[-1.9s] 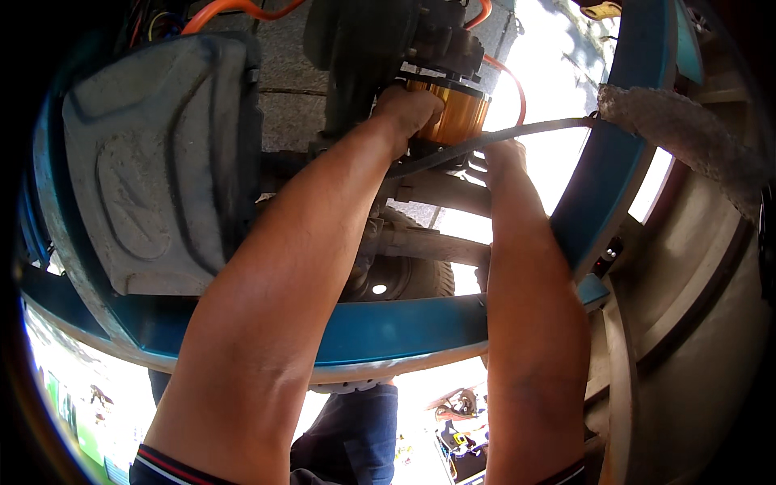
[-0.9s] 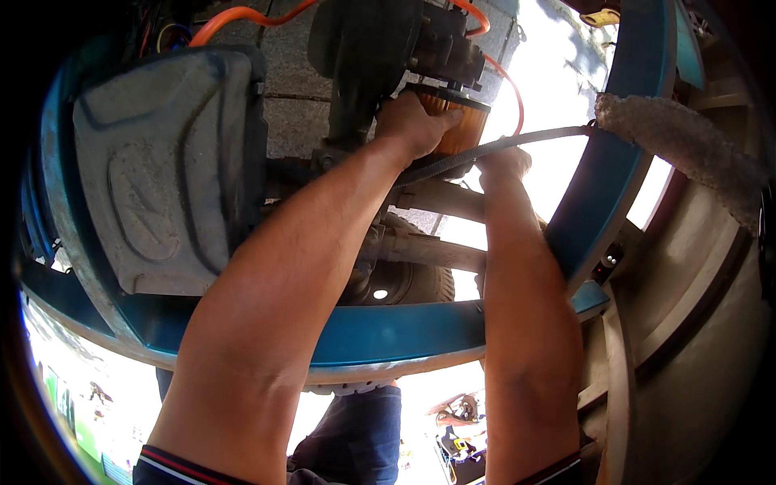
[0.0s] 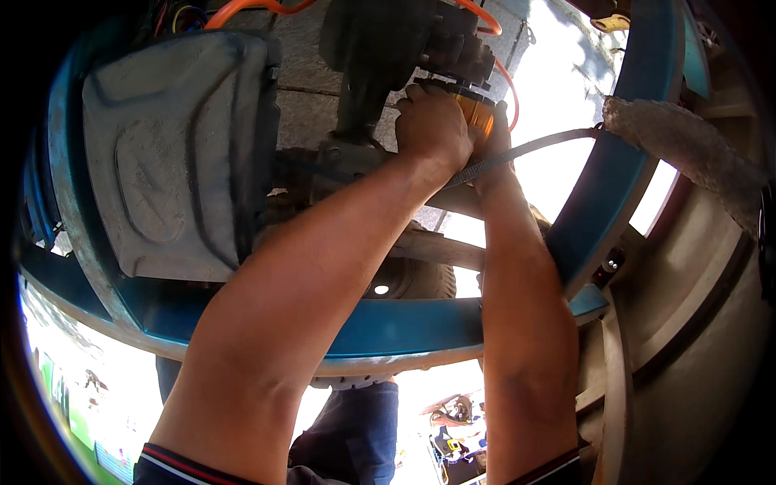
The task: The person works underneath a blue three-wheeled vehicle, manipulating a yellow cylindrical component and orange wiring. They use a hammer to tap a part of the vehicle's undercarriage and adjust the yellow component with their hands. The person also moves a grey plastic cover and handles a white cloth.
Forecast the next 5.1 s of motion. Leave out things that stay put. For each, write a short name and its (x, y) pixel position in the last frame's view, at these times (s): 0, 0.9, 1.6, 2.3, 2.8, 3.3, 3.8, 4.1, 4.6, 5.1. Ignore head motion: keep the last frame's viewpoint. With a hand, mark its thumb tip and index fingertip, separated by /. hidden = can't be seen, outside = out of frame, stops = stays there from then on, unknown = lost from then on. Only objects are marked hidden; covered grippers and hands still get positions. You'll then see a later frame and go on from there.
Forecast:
yellow cylindrical motor with black end caps: (468, 116) (470, 117) (470, 110) (473, 108) (467, 104) (464, 107) (463, 109) (464, 112) (458, 101) (454, 112)
left hand: (477, 135)/(428, 102) (472, 126)/(432, 94) (482, 129)/(439, 89) (482, 129)/(441, 90) (480, 122)/(425, 80) (474, 141)/(414, 94) (476, 149)/(423, 104) (480, 144)/(425, 93) (485, 144)/(431, 100) (469, 154)/(414, 115)
right hand: (504, 104)/(459, 106) (500, 109)/(480, 106) (501, 105)/(472, 100) (499, 102)/(467, 106) (501, 102)/(471, 112) (503, 101)/(465, 96) (499, 100)/(469, 101) (502, 106)/(469, 103) (503, 97)/(464, 104) (504, 111)/(464, 112)

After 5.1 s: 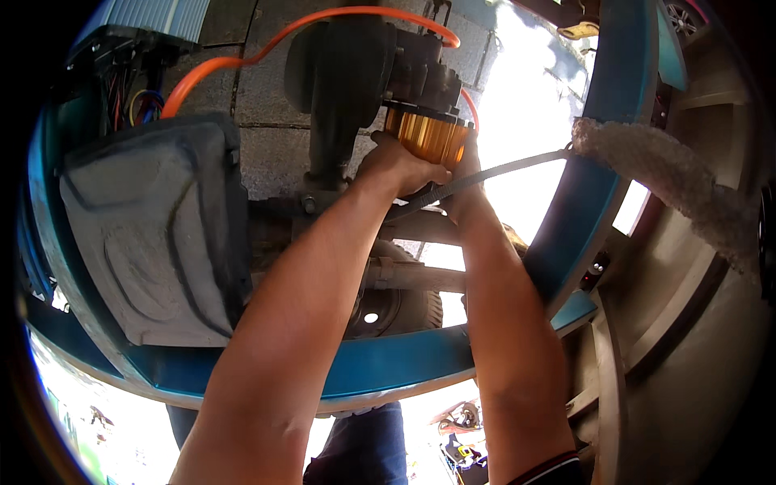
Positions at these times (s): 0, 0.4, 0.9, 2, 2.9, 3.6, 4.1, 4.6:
left hand: (444, 181)/(387, 144) (447, 181)/(379, 140) (446, 186)/(379, 140) (439, 184)/(415, 161) (437, 176)/(402, 150) (450, 167)/(399, 152) (517, 349)/(537, 287) unknown
right hand: (477, 131)/(437, 136) (473, 137)/(435, 136) (470, 143)/(435, 145) (467, 143)/(432, 149) (476, 137)/(437, 144) (475, 131)/(445, 137) (470, 201)/(479, 200) (399, 226)/(421, 215)

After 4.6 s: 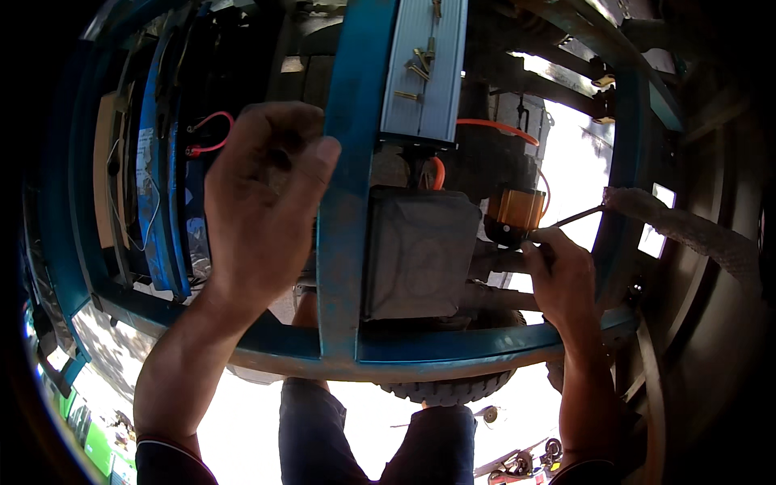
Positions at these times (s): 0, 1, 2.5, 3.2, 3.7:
left hand: (326, 154)/(317, 125) outside outside/(285, 0) outside/(284, 0) outside
right hand: (527, 250)/(535, 246) (481, 56)/(478, 30) (531, 179)/(530, 181) (533, 186)/(531, 189) (529, 188)/(524, 187)

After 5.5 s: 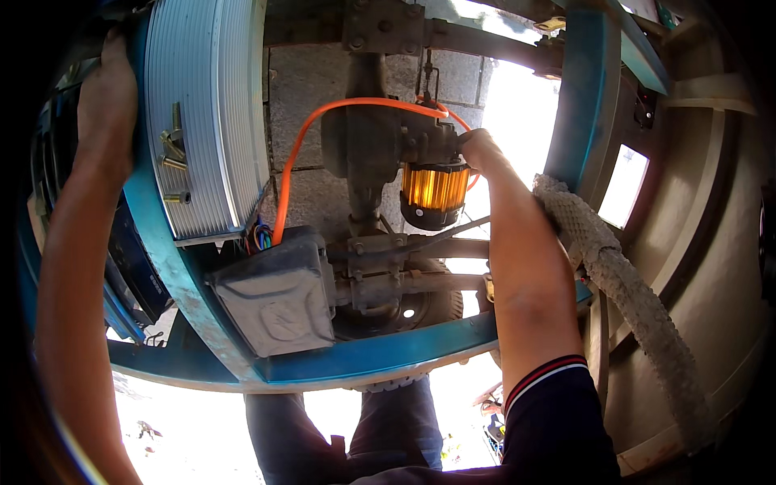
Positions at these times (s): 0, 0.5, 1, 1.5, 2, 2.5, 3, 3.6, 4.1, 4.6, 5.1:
right hand: (457, 146)/(456, 145) (457, 143)/(460, 145) (458, 146)/(463, 148) (458, 144)/(463, 146) (457, 148)/(460, 150) (453, 152)/(456, 153) (457, 147)/(452, 148) (475, 143)/(462, 147) (466, 143)/(458, 145) (460, 148)/(455, 146) (460, 146)/(458, 144)

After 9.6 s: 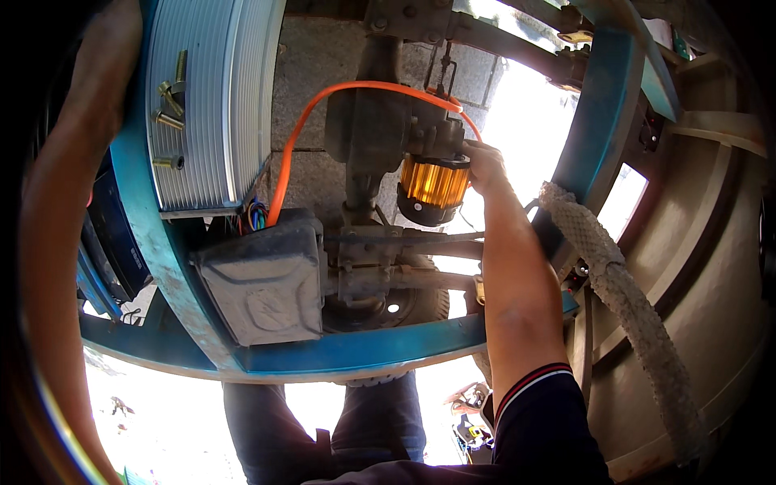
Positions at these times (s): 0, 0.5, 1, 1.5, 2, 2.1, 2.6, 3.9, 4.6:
right hand: (462, 144)/(459, 144) (463, 145)/(460, 143) (463, 144)/(461, 143) (464, 145)/(462, 145) (463, 146)/(463, 145) (463, 146)/(463, 145) (463, 144)/(461, 144) (462, 145)/(463, 143) (219, 178)/(221, 140)

